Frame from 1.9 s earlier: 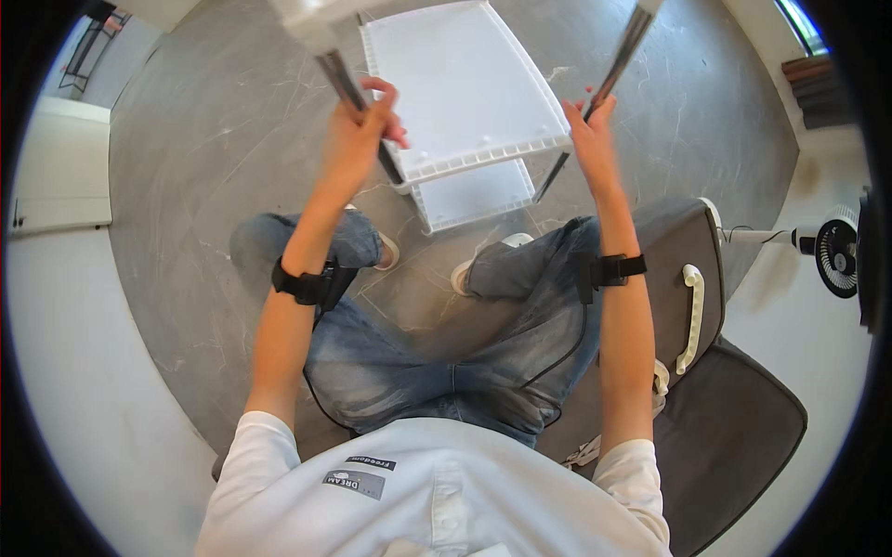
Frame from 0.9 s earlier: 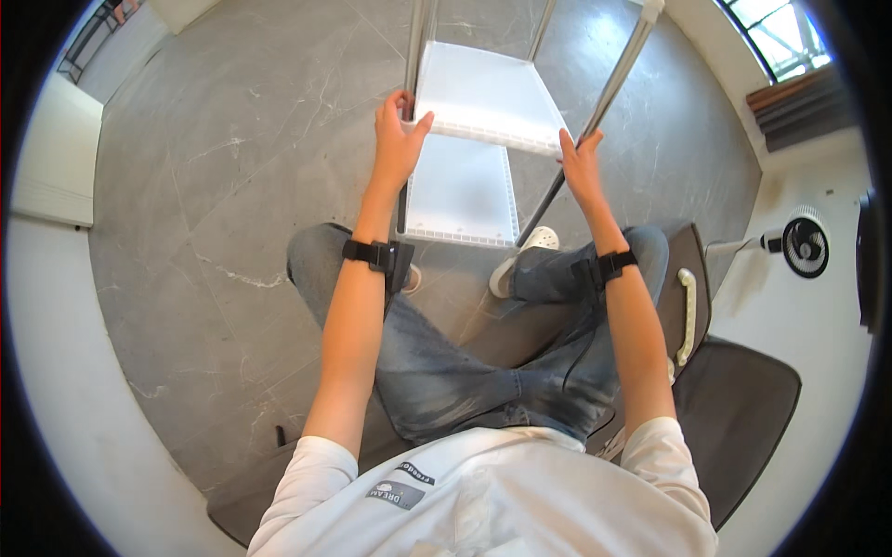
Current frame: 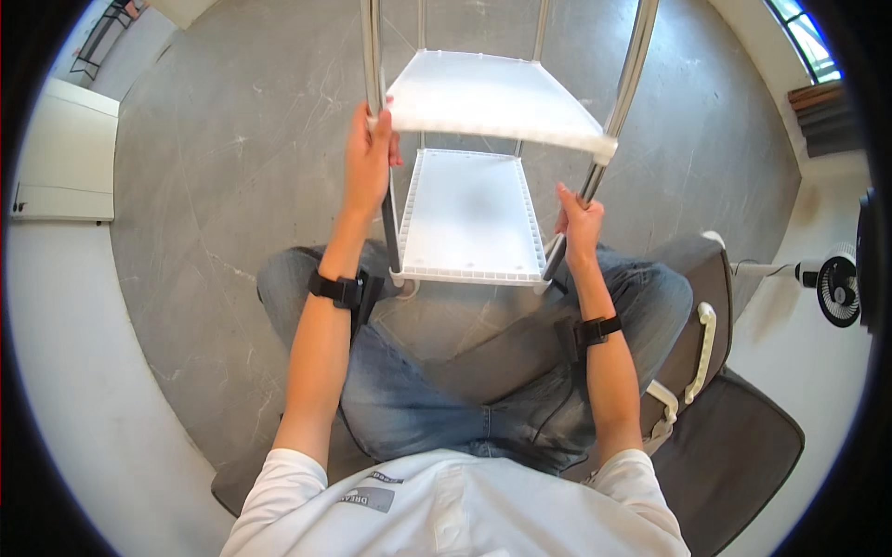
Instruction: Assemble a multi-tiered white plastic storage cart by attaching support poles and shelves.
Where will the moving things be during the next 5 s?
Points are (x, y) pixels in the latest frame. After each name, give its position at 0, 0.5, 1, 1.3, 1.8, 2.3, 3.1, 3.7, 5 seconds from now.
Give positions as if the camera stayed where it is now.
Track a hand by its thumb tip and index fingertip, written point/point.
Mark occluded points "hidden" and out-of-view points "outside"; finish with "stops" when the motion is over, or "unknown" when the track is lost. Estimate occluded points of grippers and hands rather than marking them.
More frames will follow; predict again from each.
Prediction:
white three-tier storage cart: (488, 118) (487, 154) (490, 167) (489, 170) (488, 183) (498, 221) (482, 193) (488, 157) (585, 135)
left hand: (386, 114)/(396, 107) (377, 112)/(388, 108) (402, 140)/(394, 119) (403, 157)/(393, 133) (404, 315)/(401, 298) (298, 251)/(341, 212) (348, 201)/(354, 173) (364, 173)/(374, 171) (468, 214)/(399, 151)
right hand: (562, 185)/(568, 216) (580, 201)/(587, 228) (569, 198)/(578, 222) (575, 203)/(577, 223) (570, 311)/(558, 312) (673, 272)/(621, 242) (678, 170)/(648, 123) (553, 229)/(554, 216) (640, 73)/(639, 84)

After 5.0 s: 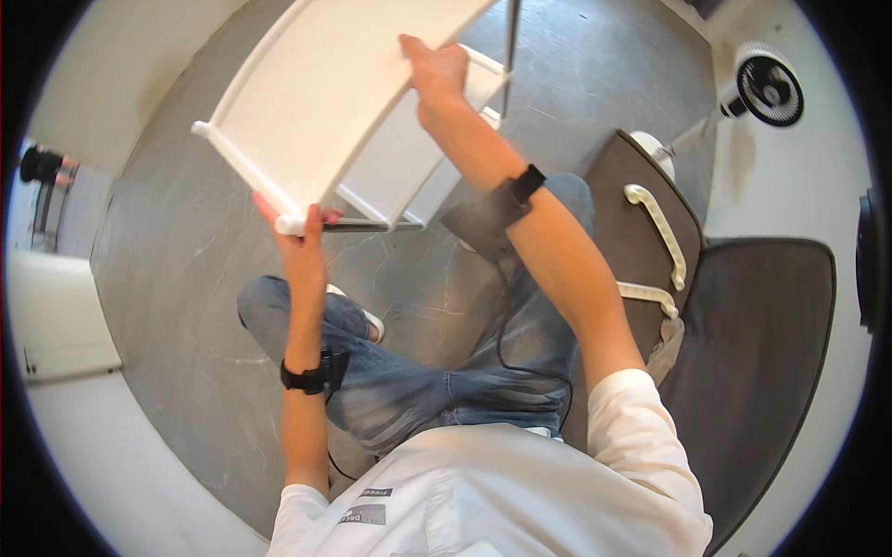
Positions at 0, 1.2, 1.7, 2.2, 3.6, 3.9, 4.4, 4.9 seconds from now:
white three-tier storage cart: (376, 111) (431, 94) (420, 59) (386, 45) (366, 20) (358, 20) (347, 25) (349, 25)
white plastic cart handle: (663, 233) (652, 218) (646, 161) outside (251, 124) (264, 123) (270, 126) (272, 129)
left hand: (314, 207)/(265, 193) (295, 139)/(263, 120) (379, 157)/(310, 120) (376, 151)/(357, 106) (195, 47)/(216, 26) (193, 43)/(225, 28) (201, 38)/(229, 21) (193, 43)/(226, 25)
right hand: (400, 43)/(411, 50) (648, 240)/(665, 227) (660, 205)/(677, 205) (502, 43)/(534, 16) (270, 175)/(283, 120) (268, 160)/(291, 94) (275, 166)/(307, 97) (274, 173)/(303, 96)

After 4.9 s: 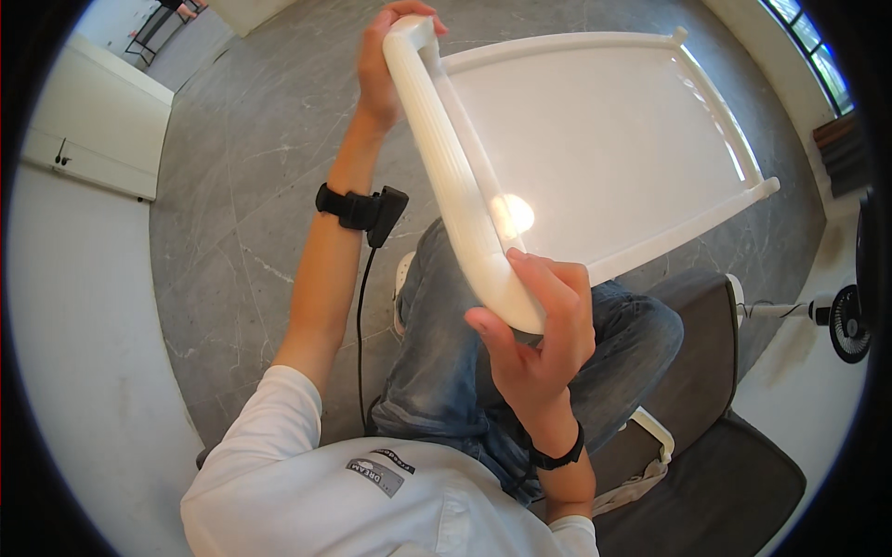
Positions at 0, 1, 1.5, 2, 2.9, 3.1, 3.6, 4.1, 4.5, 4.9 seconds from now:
white three-tier storage cart: (592, 160) (588, 154) (581, 162) (562, 178) (517, 131) (513, 133) (500, 128) (490, 132) stops
white plastic cart handle: (443, 170) (430, 165) (337, 3) stops
white plastic cart handle: (652, 426) (652, 426) (652, 426) (652, 426) (652, 426) (652, 426) (652, 426) (652, 426) (649, 421) (636, 413)
left hand: (386, 17)/(434, 12) (402, 26)/(428, 20) (501, 327)/(466, 244) (504, 292)/(467, 234) (334, 114)/(339, 106) (330, 114)/(336, 106) (318, 110)/(317, 98) (580, 454)/(595, 448) (620, 453)/(630, 426) (616, 431)/(605, 401)
right hand: (455, 311)/(521, 255) (461, 308)/(515, 259) (707, 287)/(724, 252) (723, 207)/(741, 185) (629, 232)/(637, 231) (616, 242)/(639, 229) (579, 292)/(602, 276) (698, 408)/(706, 406) (675, 449)/(669, 456) (670, 437)/(651, 448)

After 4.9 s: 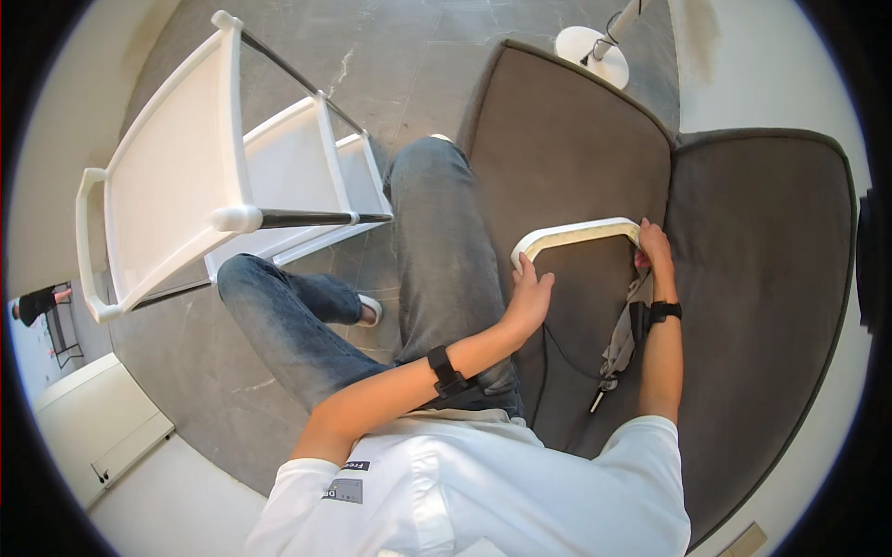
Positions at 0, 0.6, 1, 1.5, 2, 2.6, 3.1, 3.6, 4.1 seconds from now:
white three-tier storage cart: (237, 181) (237, 181) (237, 181) (254, 180) (259, 174) stops
white plastic cart handle: (578, 231) (596, 212) (246, 205) (153, 106) (159, 93) (162, 97) (155, 93) (157, 102) (147, 109)
left hand: (547, 275)/(518, 256) (552, 366)/(524, 295) (245, 341)/(203, 288) (246, 235)/(231, 227) (244, 212)/(249, 204) (226, 220)/(223, 177) (221, 230)/(221, 181) (221, 247)/(232, 172) (264, 240)/(265, 178)
right hand: (645, 218)/(640, 243) (688, 168)/(670, 155) outside outside outside outside outside outside outside

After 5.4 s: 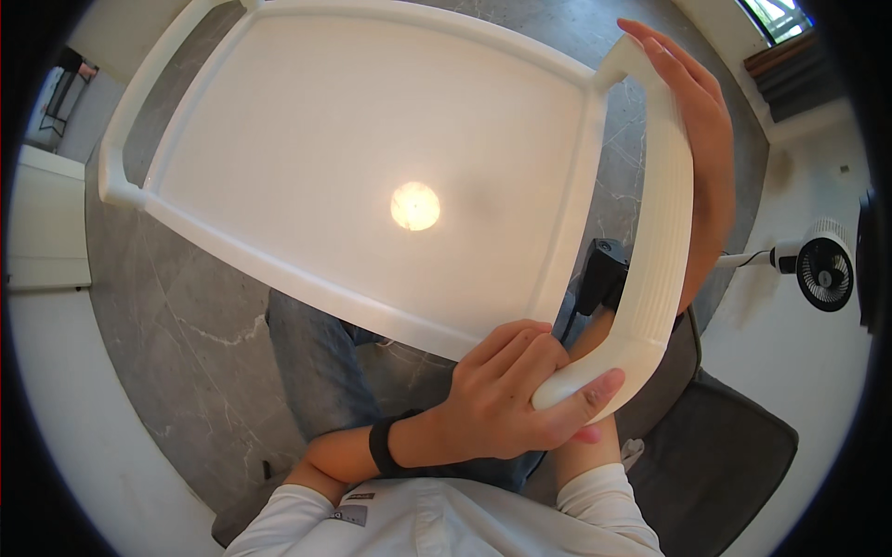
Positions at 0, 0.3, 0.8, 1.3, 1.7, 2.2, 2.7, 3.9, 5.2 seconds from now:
white three-tier storage cart: (383, 167) (385, 173) (373, 177) (345, 223) (344, 226) (349, 229) (350, 223) (346, 221) (362, 229)
white plastic cart handle: (665, 223) (656, 231) (639, 185) (668, 183) (675, 191) (674, 190) (662, 186) (667, 174) (676, 196)
left hand: (598, 449)/(612, 371) (596, 451)/(607, 374) (583, 374)/(584, 305) (535, 355)/(528, 313) (538, 353)/(537, 312) (539, 353)/(540, 313) (538, 353)/(534, 315) (546, 349)/(539, 310) (553, 356)/(535, 322)
right hand: (658, 50)/(628, 31) (656, 60)/(629, 31) (644, 57)/(622, 31) (669, 308)/(676, 232) (624, 311)/(675, 225) (631, 309)/(672, 240) (631, 318)/(651, 258) (633, 296)/(659, 235) (680, 341)/(624, 289)

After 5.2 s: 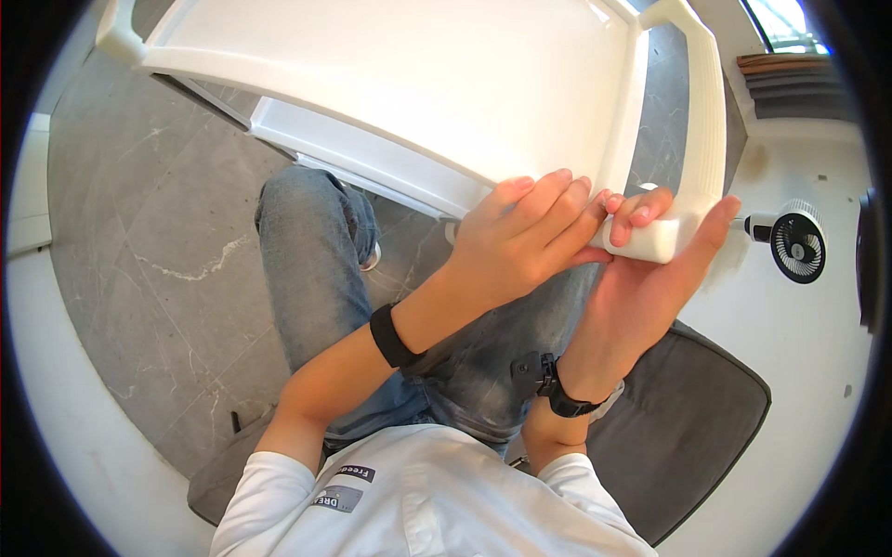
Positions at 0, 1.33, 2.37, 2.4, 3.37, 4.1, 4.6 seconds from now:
white three-tier storage cart: (418, 97) (415, 117) (396, 71) (392, 66) (412, 46) (396, 77) (378, 77)
white plastic cart handle: (707, 118) (713, 112) (684, 131) (684, 131) (684, 131) hidden hidden
left hand: (604, 246)/(590, 209) (613, 241)/(604, 206) (135, 112)/(142, 86) (143, 111)/(152, 86) (229, 119)/(251, 114) (199, 143)/(215, 153) (244, 135)/(256, 132)
right hand: (741, 208)/(680, 175) (707, 210)/(709, 171) (592, 229)/(557, 202) (586, 228)/(548, 205) (611, 170)/(592, 149) (588, 114)/(550, 93) (529, 124)/(482, 130)

